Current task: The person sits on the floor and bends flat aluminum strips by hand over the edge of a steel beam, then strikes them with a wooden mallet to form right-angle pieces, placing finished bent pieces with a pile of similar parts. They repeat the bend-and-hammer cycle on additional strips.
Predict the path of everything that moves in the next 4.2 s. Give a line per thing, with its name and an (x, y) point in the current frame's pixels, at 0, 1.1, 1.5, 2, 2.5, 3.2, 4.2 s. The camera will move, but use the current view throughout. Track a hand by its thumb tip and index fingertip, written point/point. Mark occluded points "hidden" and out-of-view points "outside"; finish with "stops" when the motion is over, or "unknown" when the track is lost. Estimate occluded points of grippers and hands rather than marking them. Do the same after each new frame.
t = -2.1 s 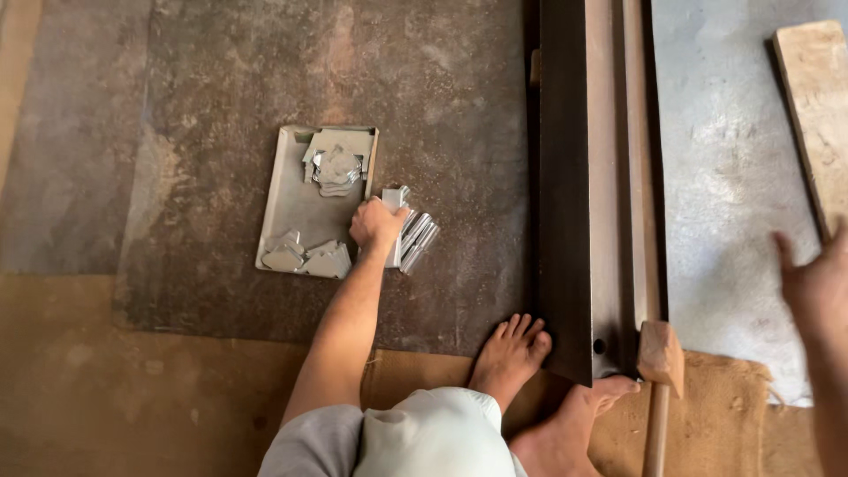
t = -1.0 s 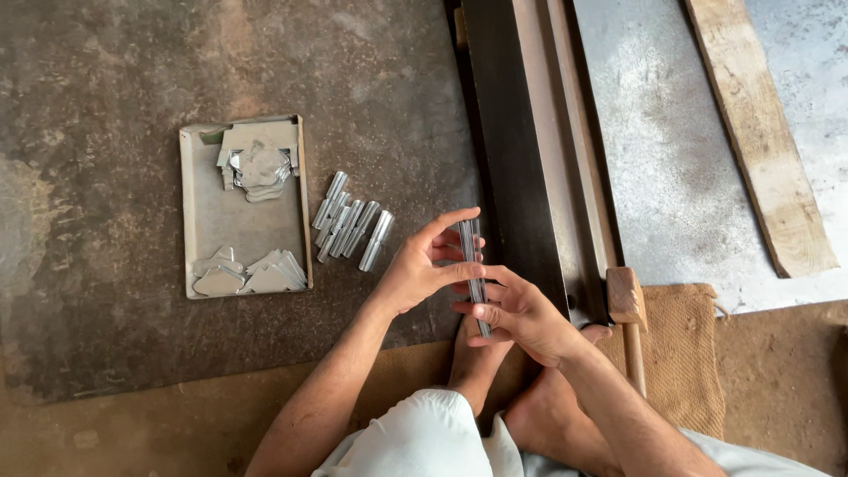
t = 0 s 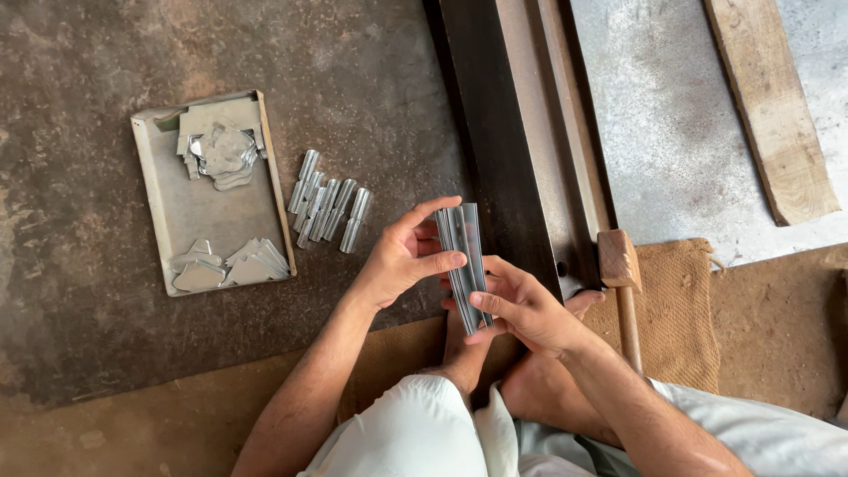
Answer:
aluminum strip stack: (473, 265) (484, 261) (496, 232) (481, 248) (487, 251) (491, 251) (500, 257)
aluminum strip stack: (457, 268) (461, 265) (431, 229) (433, 211) stops
left hand: (460, 260)/(457, 201) (466, 261)/(462, 202) (424, 220)/(414, 185) (483, 227)/(486, 183) (480, 218)/(486, 176) (482, 221)/(490, 178) (488, 215)/(501, 177)
right hand: (476, 294)/(459, 265) (475, 299)/(464, 258) (477, 273)/(481, 245) (472, 302)/(482, 233) (498, 295)/(484, 245) (506, 295)/(492, 243) (512, 282)/(502, 241)

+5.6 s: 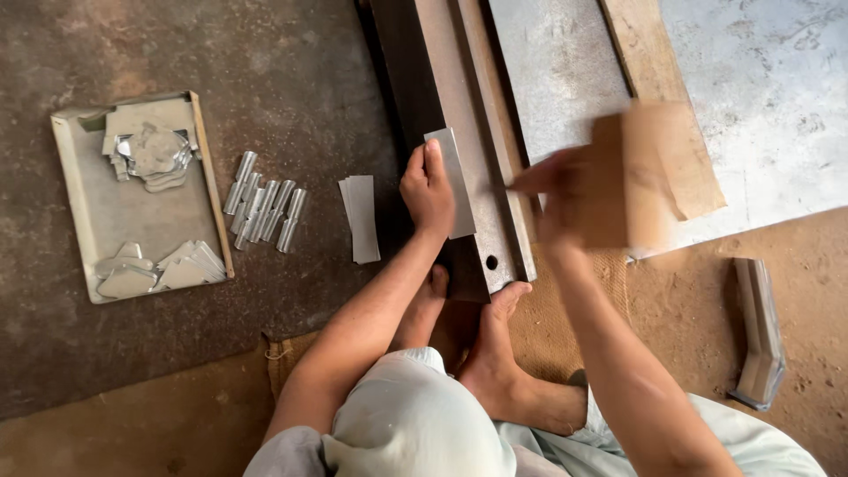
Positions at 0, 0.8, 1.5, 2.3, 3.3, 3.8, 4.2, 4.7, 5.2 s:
wooden mallet: (623, 183) (735, 279) (517, 178) (504, 157) (544, 137) (562, 261) (560, 274) (560, 274) (528, 235)
aluminum strip stack: (452, 183) (452, 183) (450, 182) (450, 181) (451, 183) (455, 213) (491, 288) (434, 196) (455, 188)
left hand: (432, 143)/(445, 153) (433, 143)/(445, 149) (434, 141)/(442, 155) (432, 140)/(439, 157) (433, 140)/(437, 154) (463, 173)/(458, 189) (516, 280)/(494, 238) (409, 150)/(419, 165) (433, 140)/(445, 160)
right hand: (574, 168)/(571, 172) (629, 310)/(604, 321) (556, 247)/(551, 260) (547, 220)/(542, 238) (539, 212)/(537, 239) (557, 310)/(572, 317) (496, 297)/(501, 261) (475, 272)/(495, 238) (529, 312)/(540, 302)

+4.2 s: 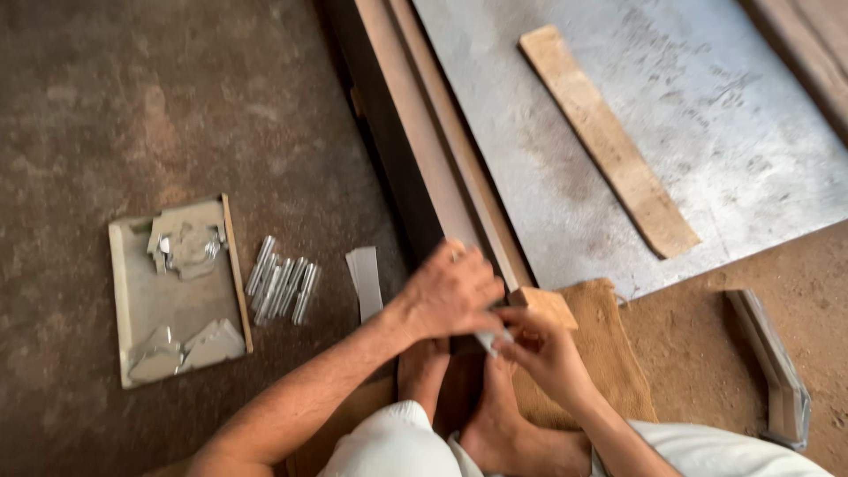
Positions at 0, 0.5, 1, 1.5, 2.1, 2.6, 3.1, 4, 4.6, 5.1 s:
wooden mallet: (546, 313) (546, 313) (517, 286) (667, 138) (615, 223) (550, 239) (510, 217) (521, 278) (561, 378) (561, 378)
aluminum strip stack: (488, 337) (430, 261) (449, 251) (450, 252) (447, 248) (447, 247) (446, 245) (445, 248) (487, 262) (441, 241)
left hand: (505, 324)/(482, 289) (405, 223)/(416, 235) (424, 213)/(438, 229) (423, 214)/(438, 230) (421, 211)/(431, 220) (422, 211)/(433, 218) (421, 205)/(428, 211) (422, 210)/(428, 213) (459, 298)/(443, 261) (434, 221)/(428, 212)
right hand: (495, 346)/(496, 313) (473, 324)/(487, 291) (533, 361)/(543, 351) (582, 255)/(558, 274) (563, 302)/(556, 320) (555, 325)/(549, 340) (528, 291)/(527, 305) (539, 336)/(544, 361) (484, 276)/(485, 267) (499, 299)/(520, 271)

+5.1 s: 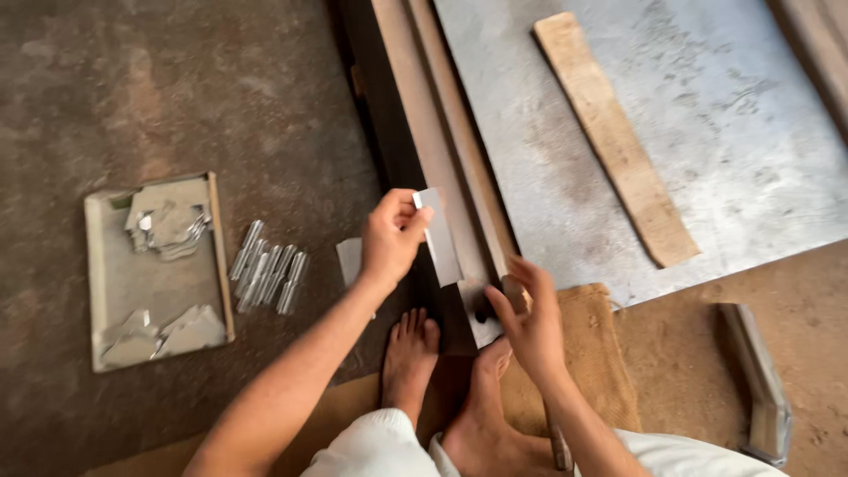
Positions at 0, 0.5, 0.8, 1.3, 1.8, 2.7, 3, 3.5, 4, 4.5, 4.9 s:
wooden mallet: (517, 299) (538, 284) (650, 292) (511, 272) (506, 243) (497, 196) (496, 243) (496, 230) (595, 184) (505, 196) (494, 186)
aluminum strip stack: (437, 236) (442, 234) (441, 234) (441, 231) (444, 230) (446, 250) (449, 252) (448, 250) (448, 250) (448, 250) (461, 282)
left hand: (430, 214)/(425, 205) (429, 207)/(424, 197) (430, 205)/(425, 195) (435, 197)/(433, 192) (438, 191)/(431, 178) (456, 280)/(450, 281) (456, 282)/(453, 283) (455, 280)/(450, 283) (455, 279)/(449, 283) (458, 280)/(450, 281) (448, 283)/(459, 266)
right hand: (494, 300)/(517, 272) (539, 388)/(555, 386) (580, 408)/(572, 405) (525, 346)/(531, 351) unknown

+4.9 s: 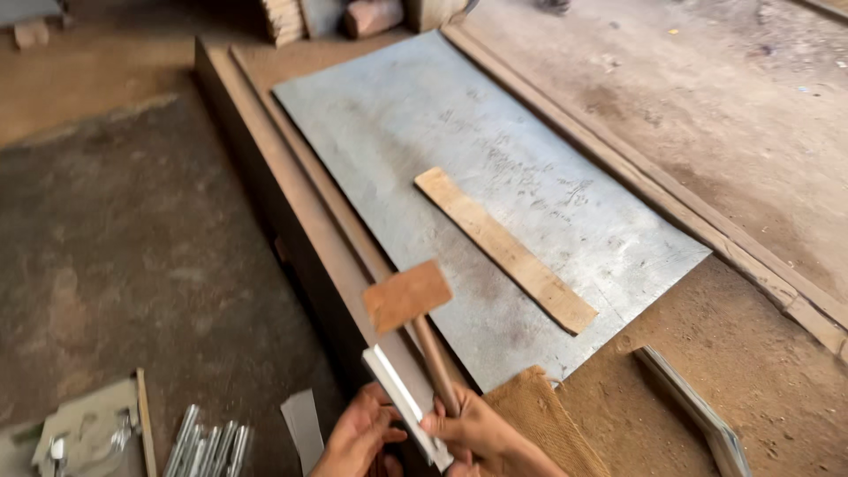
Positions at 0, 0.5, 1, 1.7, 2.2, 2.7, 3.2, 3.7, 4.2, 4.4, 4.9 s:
wooden mallet: (411, 309) (579, 335) (442, 323) (456, 278) (440, 323) (438, 353) (352, 316) (356, 322) (438, 305) (513, 268) (485, 264)
aluminum strip stack: (405, 405) (365, 385) (381, 372) (378, 371) (378, 372) (377, 371) (381, 373) (386, 375) (387, 382) stops
left hand: (392, 410)/(400, 390) (367, 389)/(360, 389) (383, 371)/(377, 371) (380, 371)/(370, 373) (380, 373)/(369, 376) (379, 371)/(371, 374) (401, 383)/(393, 389) (373, 389)/(336, 369) (381, 375)/(376, 374) (381, 375)/(376, 376) (382, 379)/(375, 381)
right hand: (421, 421)/(435, 408) (508, 312)/(503, 314) (460, 416)/(469, 424) (462, 370)/(464, 381) (477, 408)/(480, 418) (473, 438)/(491, 441) (412, 396)/(430, 377) (398, 401)/(424, 385) (459, 391)/(470, 403) (515, 373)/(495, 399) (489, 367)/(478, 383)

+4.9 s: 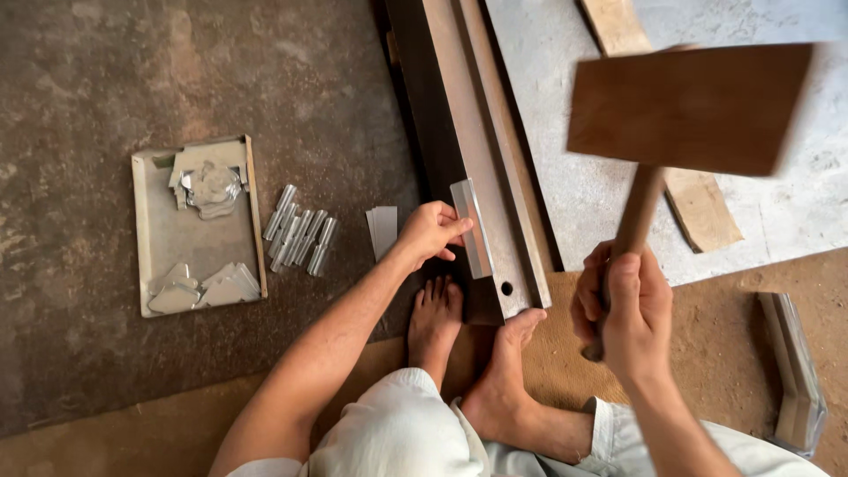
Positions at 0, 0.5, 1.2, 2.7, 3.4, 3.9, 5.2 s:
wooden mallet: (678, 130) (527, 169) (652, 231) (627, 166) (553, 246) (526, 250) (577, 213)
aluminum strip stack: (470, 229) (470, 226) (470, 228) (487, 237) (459, 240) (458, 238) (426, 240)
left hand: (469, 222)/(460, 221) (467, 221)/(458, 218) (473, 219)/(459, 218) (457, 230)/(430, 207) (464, 238)/(466, 224) (460, 237)/(461, 222) (431, 246)/(413, 244)
right hand: (616, 257)/(590, 267) (543, 258)/(548, 275) (585, 295)/(574, 313) (538, 257)/(563, 257) (558, 336)/(565, 345) (547, 320)/(552, 330) (563, 296)/(551, 312)

